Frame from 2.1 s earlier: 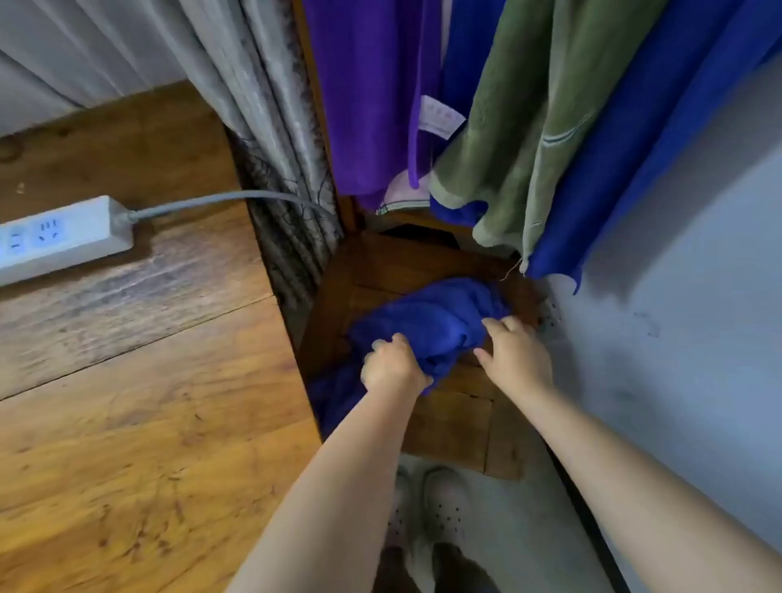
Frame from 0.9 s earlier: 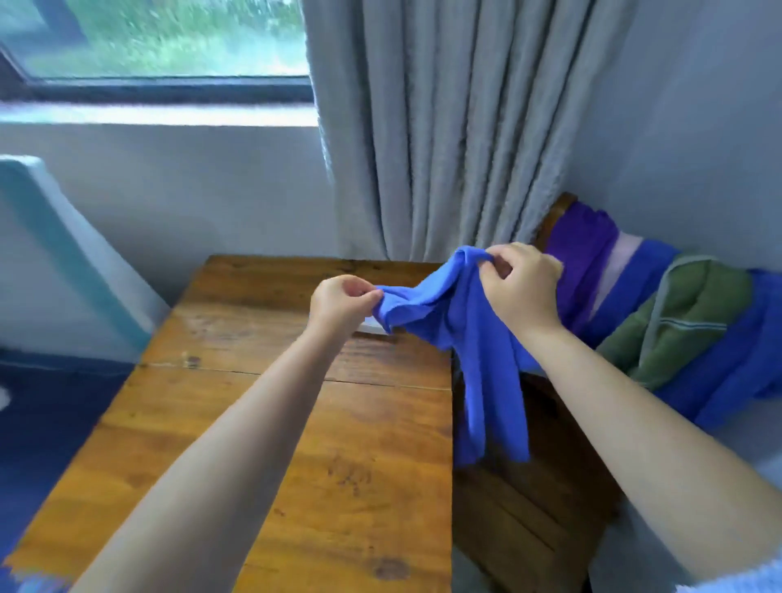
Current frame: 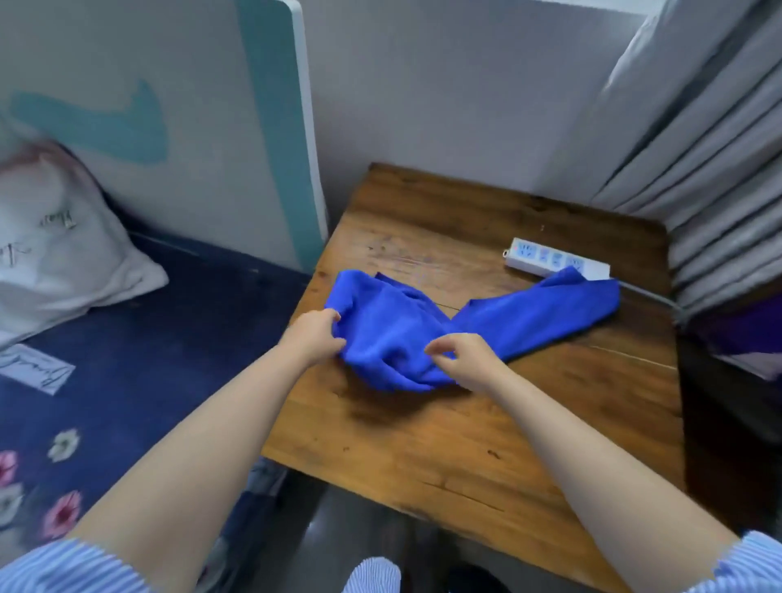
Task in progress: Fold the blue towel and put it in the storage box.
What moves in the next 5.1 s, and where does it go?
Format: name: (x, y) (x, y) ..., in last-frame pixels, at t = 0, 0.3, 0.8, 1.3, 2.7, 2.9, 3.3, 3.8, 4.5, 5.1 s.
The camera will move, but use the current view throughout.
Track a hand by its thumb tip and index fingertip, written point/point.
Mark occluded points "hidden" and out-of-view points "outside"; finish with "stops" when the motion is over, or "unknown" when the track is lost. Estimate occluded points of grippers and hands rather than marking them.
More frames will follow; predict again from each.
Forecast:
blue towel: (434, 333) (438, 336) (433, 337) (413, 326) (428, 338) (415, 350) (380, 337) (395, 144) (374, 332) (375, 382)
left hand: (338, 338)/(336, 317) (360, 382)/(349, 387) (350, 370)/(352, 366) (311, 285)/(310, 293) (311, 288)/(317, 294) (286, 295)/(289, 308) (275, 213)/(279, 233) outside (278, 314)/(283, 307) (241, 419)/(243, 427)
right hand: (434, 356)/(423, 355) (473, 350)/(471, 343) (465, 339)/(466, 346) (475, 257)/(471, 267) (577, 305)/(573, 302) (586, 325)/(580, 319) (550, 265)/(536, 252) outside (474, 371)/(480, 360) (468, 480)/(470, 481)

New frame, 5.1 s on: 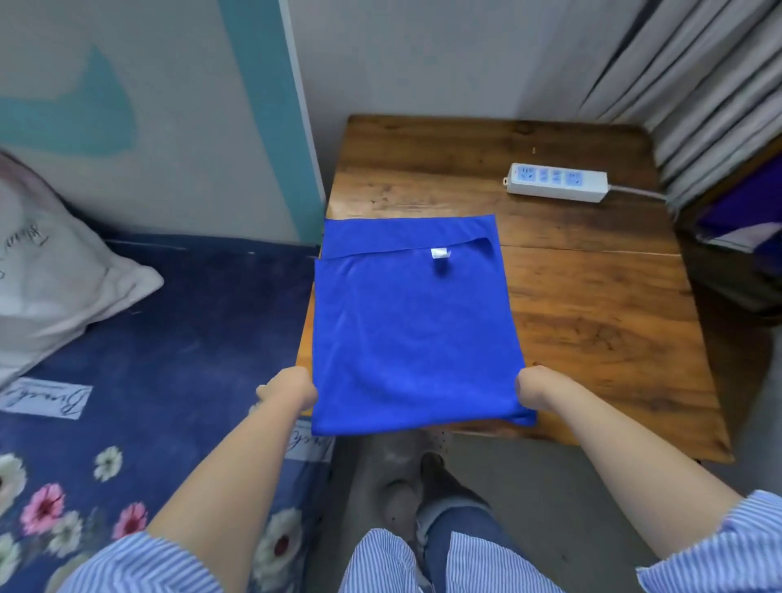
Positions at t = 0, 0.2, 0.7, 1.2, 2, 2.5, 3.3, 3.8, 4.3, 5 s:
blue towel: (415, 328) (418, 329) (420, 332) (421, 312) (422, 313) (421, 314) (419, 311) (418, 307) (426, 304) (461, 152)
left hand: (299, 388)/(303, 395) (316, 336)/(322, 340) (325, 263)/(317, 253) (333, 235)/(337, 235) (329, 220)/(326, 225) (328, 222)/(324, 227) (324, 216)/(324, 217) (314, 218)/(313, 218) (319, 208)/(323, 200) (241, 76)/(251, 82)
right hand: (524, 393)/(523, 395) (498, 326)/(494, 334) (478, 244)/(476, 235) (495, 221)/(488, 225) (491, 210)/(488, 215) (477, 217)/(473, 219) (484, 218)/(479, 223) (481, 207)/(485, 210) (511, 210)/(512, 207) (721, 81)/(687, 79)

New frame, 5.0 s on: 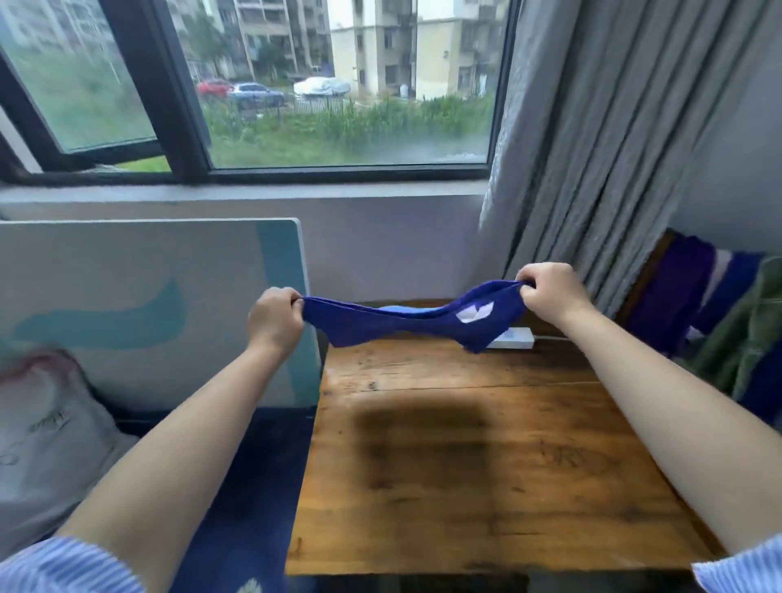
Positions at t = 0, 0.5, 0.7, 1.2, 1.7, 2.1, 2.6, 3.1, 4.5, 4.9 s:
blue towel: (413, 322) (429, 386) (423, 375) (404, 326) (409, 430) (410, 435) (409, 399) (408, 393) (406, 406) (406, 406)
left hand: (292, 295)/(294, 296) (292, 282)/(297, 285) (303, 287)/(308, 293) (304, 341)/(303, 343) (307, 518)/(310, 526) (311, 525)/(314, 528) (321, 399)/(324, 399) (330, 367)/(329, 368) (359, 386)/(348, 370) (362, 395)/(351, 371)
right hand: (528, 281)/(516, 280) (555, 271)/(545, 267) (536, 282)/(524, 282) (501, 332)/(496, 328) (535, 535)/(524, 525) (522, 520)/(518, 519) (488, 387)/(484, 382) (468, 351)/(464, 351) (424, 384)/(427, 365) (448, 385)/(459, 367)

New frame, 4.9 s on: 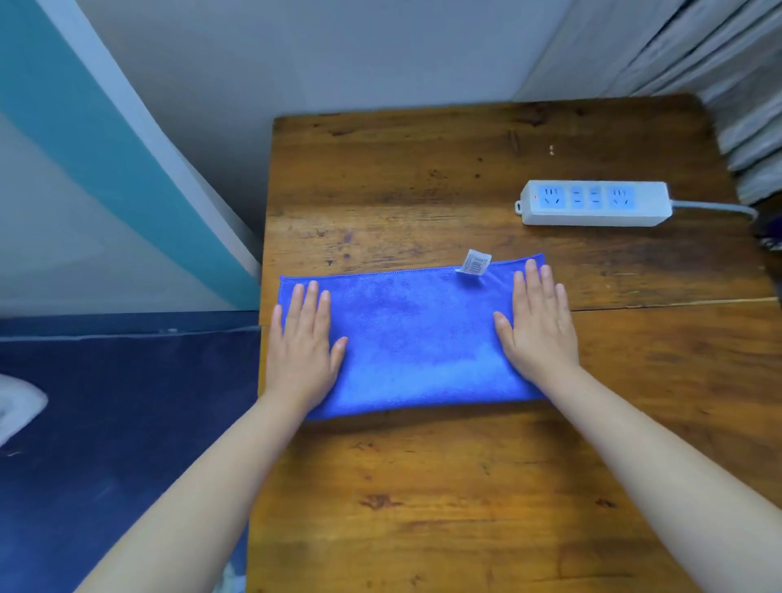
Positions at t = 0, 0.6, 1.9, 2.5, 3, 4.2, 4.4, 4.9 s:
blue towel: (418, 339) (418, 339) (424, 344) (349, 346) (349, 346) (339, 349) (343, 348) (342, 341)
left hand: (339, 334)/(315, 287) (335, 384)/(307, 345) (439, 352)/(417, 312) (222, 378)/(221, 348) (255, 342)/(272, 334) (280, 304)/(269, 321) (283, 310)/(285, 310) (331, 431)/(338, 370)
right hand: (498, 311)/(521, 272) (503, 388)/(509, 347) (539, 340)/(546, 349) (321, 366)/(320, 365) (294, 410)/(314, 365) (379, 413)/(357, 392) (385, 439)/(353, 399) (421, 429)/(387, 393)

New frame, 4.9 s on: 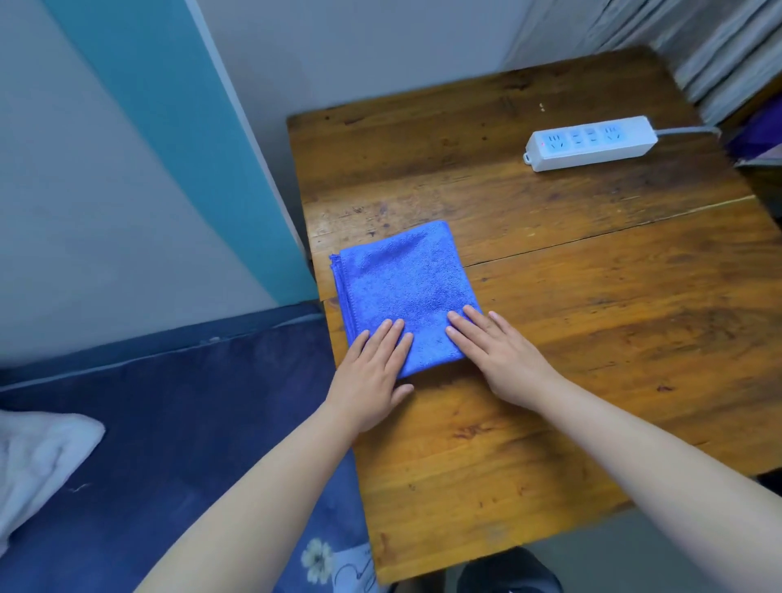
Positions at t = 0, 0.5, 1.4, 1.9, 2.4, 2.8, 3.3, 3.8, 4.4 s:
blue towel: (406, 296) (405, 298) outside hidden hidden hidden hidden outside outside
left hand: (413, 378)/(406, 323) (398, 376)/(393, 322) outside unknown
right hand: (493, 359)/(456, 333) (491, 353)/(461, 333) (385, 536)/(325, 518) unknown

